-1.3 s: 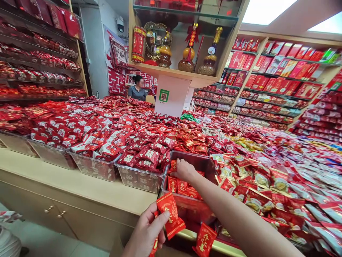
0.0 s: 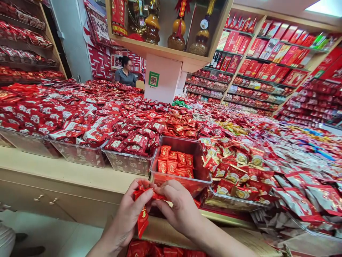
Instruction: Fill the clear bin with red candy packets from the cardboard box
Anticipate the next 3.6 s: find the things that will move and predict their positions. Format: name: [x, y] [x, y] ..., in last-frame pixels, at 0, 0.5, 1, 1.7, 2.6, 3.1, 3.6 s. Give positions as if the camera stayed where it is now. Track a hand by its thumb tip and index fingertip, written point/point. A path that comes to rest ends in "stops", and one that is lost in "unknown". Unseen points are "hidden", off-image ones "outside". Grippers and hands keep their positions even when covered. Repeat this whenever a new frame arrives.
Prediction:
bunch of red candy packets: [143, 208] [145, 209] [144, 210] [140, 216] [141, 214] [141, 210] [174, 198]
left hand: [153, 190]/[149, 183] [155, 194]/[151, 179] [152, 186]/[148, 180] [157, 191]/[156, 189] [153, 187]/[154, 187] [143, 184]/[146, 176] [165, 186]/[167, 187]
right hand: [154, 201]/[154, 199] [165, 215]/[160, 216] [168, 219]/[166, 222] [177, 159]/[179, 156] [178, 160]/[180, 157] [148, 226]/[151, 205] [179, 200]/[186, 205]

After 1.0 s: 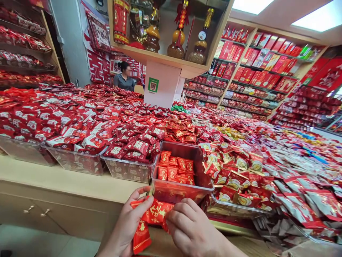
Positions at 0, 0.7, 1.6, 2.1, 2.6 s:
bunch of red candy packets: [147, 220] [143, 227] [144, 225] [144, 220] [178, 206]
left hand: [155, 194]/[150, 187] [160, 200]/[159, 197] [156, 195]/[156, 195] [145, 191]/[148, 184] [168, 194]/[170, 195]
right hand: [172, 229]/[170, 233] [178, 164]/[180, 161] [178, 165]/[180, 162] [152, 238]/[155, 214] [183, 209]/[191, 214]

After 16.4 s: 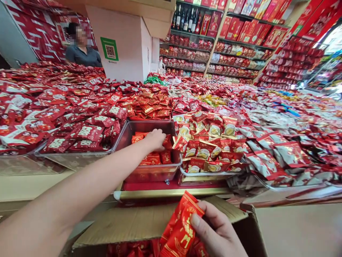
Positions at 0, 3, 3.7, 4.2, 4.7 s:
left hand: [166, 147]/[165, 139] [130, 154]/[133, 149] stops

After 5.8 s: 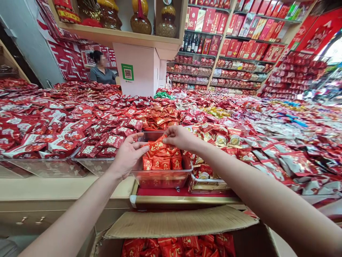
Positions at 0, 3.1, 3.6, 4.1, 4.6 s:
left hand: [151, 147]/[145, 135] [177, 155]/[176, 143] [164, 153]/[162, 148] unknown

